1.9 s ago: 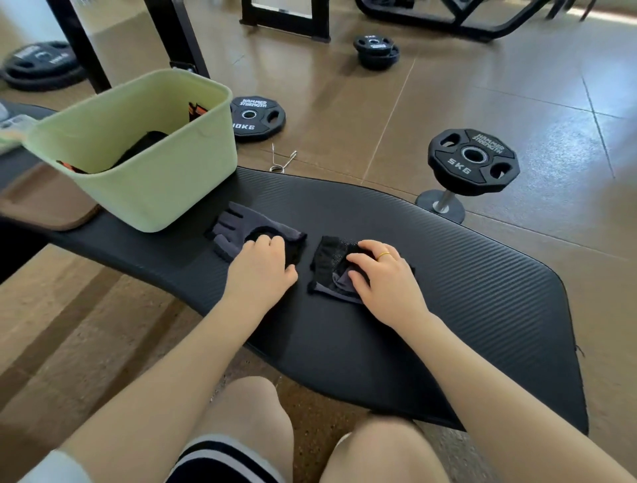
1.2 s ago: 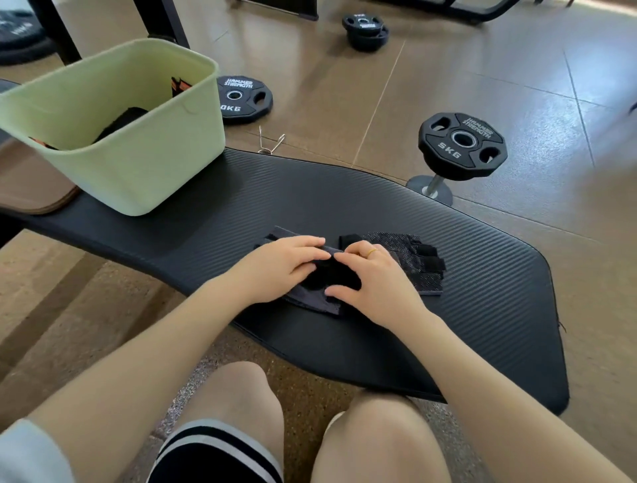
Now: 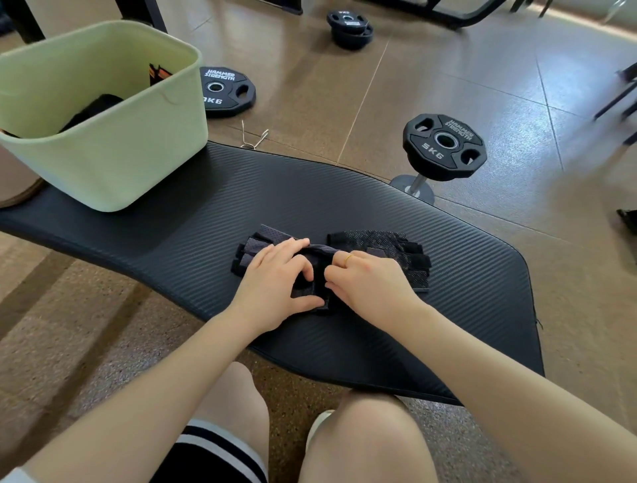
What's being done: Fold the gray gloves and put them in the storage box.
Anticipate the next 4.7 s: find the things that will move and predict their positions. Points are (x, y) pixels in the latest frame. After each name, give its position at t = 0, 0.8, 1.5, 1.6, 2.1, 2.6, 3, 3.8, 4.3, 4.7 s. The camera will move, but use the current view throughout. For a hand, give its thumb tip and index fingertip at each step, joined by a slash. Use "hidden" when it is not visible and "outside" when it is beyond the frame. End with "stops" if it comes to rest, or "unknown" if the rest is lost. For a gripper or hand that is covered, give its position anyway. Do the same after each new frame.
gray fingerless glove: (284, 265) (288, 262) (287, 260) (287, 261) (294, 264) (297, 271) (290, 272) (301, 276) (295, 277) (300, 275)
gray fingerless glove: (383, 257) (383, 257) (383, 257) (383, 257) (381, 260) (420, 304) (367, 300) (394, 296) (398, 308) (422, 274)
left hand: (323, 297)/(309, 278) (322, 288)/(310, 265) (324, 270)/(312, 271) (326, 280)/(313, 284) (349, 307)/(336, 322) (348, 313)/(314, 295) (296, 322)/(320, 293) (318, 314)/(320, 296) (350, 296)/(330, 294) (341, 298)/(329, 294)
right hand: (332, 293)/(341, 286) (342, 250)/(342, 255) (325, 252)/(326, 253) (338, 226)/(338, 234) (348, 240)/(339, 229) (381, 266)/(371, 263) (334, 257)/(336, 243) (388, 245)/(379, 249) (353, 269)/(362, 262) (395, 228)/(399, 225)

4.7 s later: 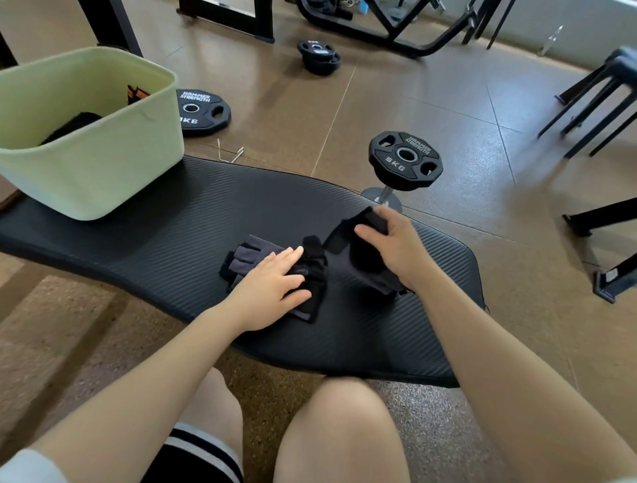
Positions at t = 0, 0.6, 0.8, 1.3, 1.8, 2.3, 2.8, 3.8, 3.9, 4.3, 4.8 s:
gray fingerless glove: (274, 273) (268, 273) (266, 269) (272, 270) (273, 269) (273, 275) (282, 293) (54, 84) (22, 87) (48, 128) (32, 115)
gray fingerless glove: (370, 254) (332, 296) (339, 297) (349, 303) (348, 302) (350, 311) (346, 312) (140, 15) (104, 13) (90, 92) (96, 105)
left hand: (312, 292)/(301, 290) (295, 320)/(301, 316) (306, 295)/(303, 287) (316, 303)/(307, 268) (316, 296)/(310, 278) (300, 306)/(300, 271) (311, 290)/(315, 242) (79, 63)/(88, 56) (37, 57)/(52, 66) (46, 115)/(40, 92) (29, 94)/(49, 103)
right hand: (356, 226)/(359, 223) (299, 277)/(315, 266) (308, 273)/(323, 259) (319, 253)/(335, 235) (335, 237)/(342, 224) (300, 303)/(302, 304) (329, 281)/(340, 260) (117, 39)/(121, 37) (80, 36)/(87, 38) (98, 108)/(94, 87) (86, 110)/(116, 118)

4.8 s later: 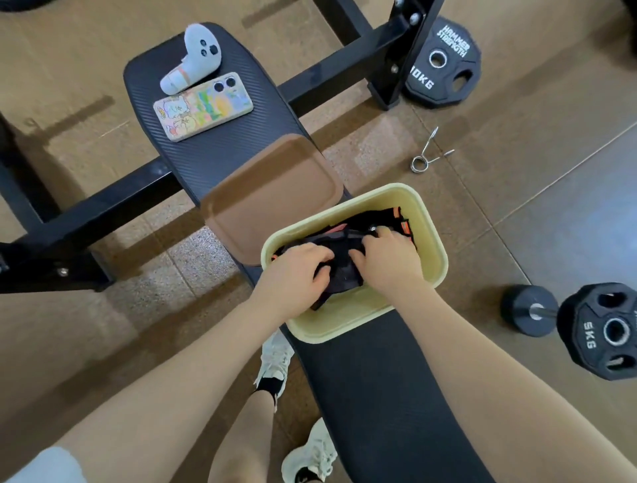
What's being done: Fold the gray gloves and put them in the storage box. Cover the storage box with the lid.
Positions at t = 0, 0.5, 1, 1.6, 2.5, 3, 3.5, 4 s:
gray fingerless glove: (318, 276) (297, 271) (297, 271) hidden hidden hidden hidden hidden
gray fingerless glove: (362, 255) (356, 240) (356, 240) hidden hidden hidden hidden hidden
brown box lid: (271, 197) (275, 200) (240, 196) (343, 261) (341, 267) (350, 267) (342, 262) (346, 259)
left hand: (326, 263)/(332, 252) (247, 235)/(230, 246) (173, 221)/(159, 209) (285, 316)/(257, 287) (306, 229)/(295, 218) (298, 215)/(278, 193) (281, 252)/(262, 258) (304, 325)/(293, 331)
right hand: (352, 246)/(367, 242) (280, 203)/(295, 221) (288, 208)/(285, 210) (442, 276)/(448, 270) (364, 209)/(366, 178) (393, 195)/(392, 177) (437, 237)/(433, 245) (428, 287)/(431, 287)

